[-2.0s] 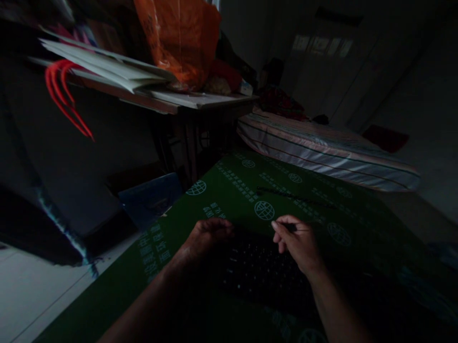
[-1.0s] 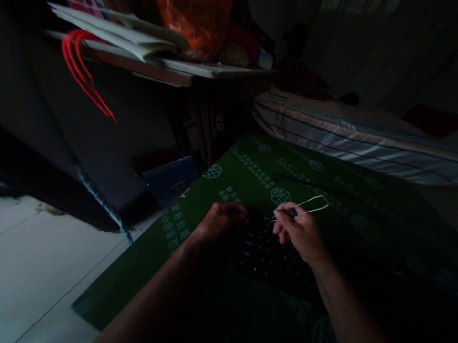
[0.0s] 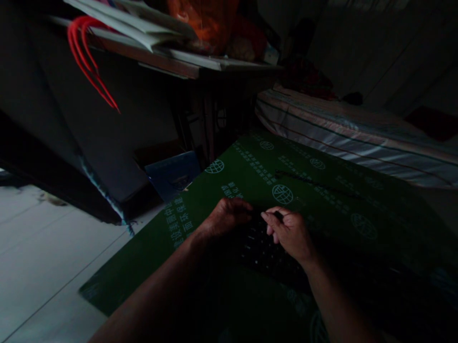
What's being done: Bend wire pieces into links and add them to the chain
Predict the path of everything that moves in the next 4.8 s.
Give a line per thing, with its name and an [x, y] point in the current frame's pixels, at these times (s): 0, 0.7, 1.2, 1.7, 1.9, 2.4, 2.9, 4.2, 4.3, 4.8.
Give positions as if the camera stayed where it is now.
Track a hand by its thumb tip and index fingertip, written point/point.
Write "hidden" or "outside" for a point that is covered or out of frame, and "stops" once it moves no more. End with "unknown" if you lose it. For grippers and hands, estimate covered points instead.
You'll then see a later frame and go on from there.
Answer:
wire keycap puller with black handle: [277, 216] [272, 215] [267, 215] [259, 213] [259, 212] [268, 212] [271, 211] [270, 213] [271, 213] [275, 212]
left hand: [252, 220]/[254, 213] [252, 219]/[254, 214] [254, 220]/[255, 217] [259, 226]/[265, 223] [258, 225]/[264, 222] [261, 227]/[268, 224] [260, 231]/[268, 222] [260, 226]/[266, 220] [260, 225]/[265, 221] [262, 222]/[266, 218]
right hand: [263, 214]/[263, 220] [259, 214]/[260, 222] [255, 215]/[256, 224] [251, 214]/[252, 216] [253, 214]/[253, 213] [260, 213]/[258, 218] [259, 213]/[262, 222] [259, 212]/[257, 220] [259, 212]/[257, 220] [263, 210]/[261, 220]

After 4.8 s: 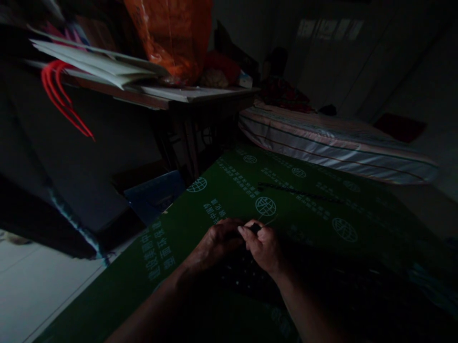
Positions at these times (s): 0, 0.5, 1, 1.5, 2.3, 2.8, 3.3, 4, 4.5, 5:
wire keycap puller with black handle: [255, 229] [257, 226] [256, 226] [255, 226] [257, 224] [246, 235] [247, 231] [280, 191] stops
black keycap: hidden hidden hidden hidden hidden [235, 225] [236, 227] [269, 195] stops
left hand: [243, 241]/[248, 235] [243, 238]/[247, 235] [243, 241]/[247, 239] [240, 235]/[242, 236] [237, 231]/[239, 227] [239, 230]/[237, 227] [237, 229]/[232, 229] stops
right hand: [242, 228]/[242, 239] [244, 226]/[245, 238] [242, 228]/[242, 233] [241, 227]/[239, 231] [249, 217]/[241, 210] [235, 236]/[232, 223] [238, 234]/[233, 227] [266, 197]/[263, 192] stops

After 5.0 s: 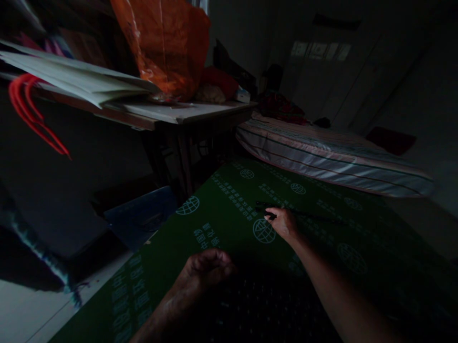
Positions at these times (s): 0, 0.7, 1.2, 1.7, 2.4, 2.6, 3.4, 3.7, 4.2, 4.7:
wire keycap puller with black handle: [281, 211] [280, 210] [279, 210] [281, 210] hidden hidden [290, 211] [310, 239] [280, 269] [265, 271]
right hand: [267, 217]/[264, 211] [267, 218]/[263, 213] [266, 216]/[262, 210] [268, 217]/[263, 211] [268, 216]/[266, 211] [268, 215]/[265, 212] [278, 207]/[276, 203] [292, 233]/[288, 234] [264, 270]/[263, 276] [251, 275]/[250, 282]

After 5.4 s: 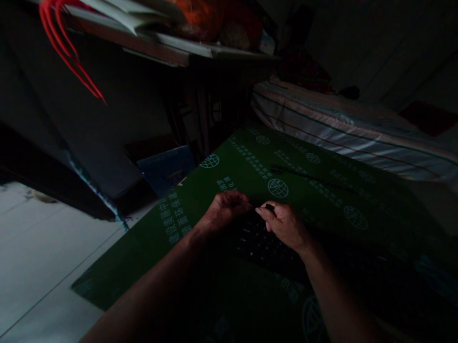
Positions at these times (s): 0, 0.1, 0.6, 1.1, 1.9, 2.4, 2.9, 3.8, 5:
wire keycap puller with black handle: [269, 208] [272, 211] [269, 212] [267, 212] [273, 210] [272, 207] [276, 204] [271, 213] [263, 196]
left hand: [251, 209]/[250, 207] [252, 211]/[253, 208] [261, 222]/[266, 217] [259, 220]/[267, 216] [260, 216]/[262, 211] [260, 215]/[261, 210] [260, 210]/[259, 204] [260, 206]/[253, 201] unknown
right hand: [259, 211]/[262, 221] [259, 213]/[261, 219] [258, 210]/[258, 214] [263, 212]/[260, 209] [264, 209]/[265, 209] [261, 206]/[262, 207] [269, 200]/[260, 193] [265, 206]/[258, 206] [258, 206]/[255, 193]

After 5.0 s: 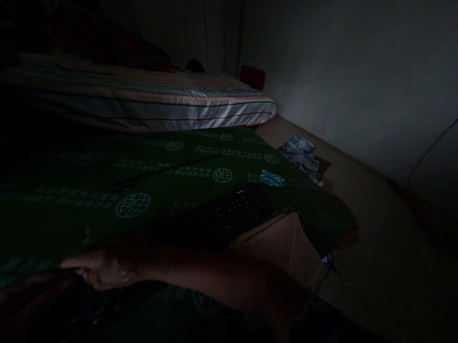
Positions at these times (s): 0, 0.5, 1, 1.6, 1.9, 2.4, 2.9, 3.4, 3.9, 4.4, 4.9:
wire keycap puller with black handle: [87, 259] [87, 259] [90, 274] [94, 285] [95, 286] [96, 290] [149, 197] hidden hidden hidden hidden
black keycap: hidden hidden hidden [53, 294] [51, 297] [51, 301] [142, 208] [145, 197] [143, 195] stops
right hand: [80, 280]/[63, 270] [77, 281]/[65, 272] [71, 288]/[58, 283] [72, 295]/[54, 298] [72, 298]/[54, 299] [75, 301]/[67, 301] [143, 213]/[138, 212] [145, 202]/[142, 200] [143, 198]/[139, 196] stops

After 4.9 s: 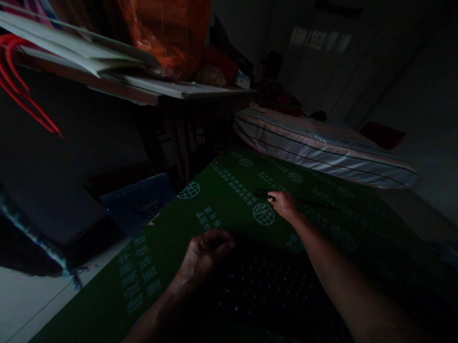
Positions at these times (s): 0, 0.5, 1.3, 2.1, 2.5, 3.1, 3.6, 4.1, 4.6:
wire keycap puller with black handle: hidden hidden hidden hidden [299, 199] [304, 240] [283, 247] [272, 246] [270, 249]
right hand: [270, 200]/[267, 196] [270, 201]/[267, 195] [270, 200]/[267, 194] [270, 200]/[268, 194] [287, 194]/[284, 195] [286, 242]/[288, 241] [265, 249]/[265, 253] [255, 254]/[258, 258] [254, 255]/[257, 258]

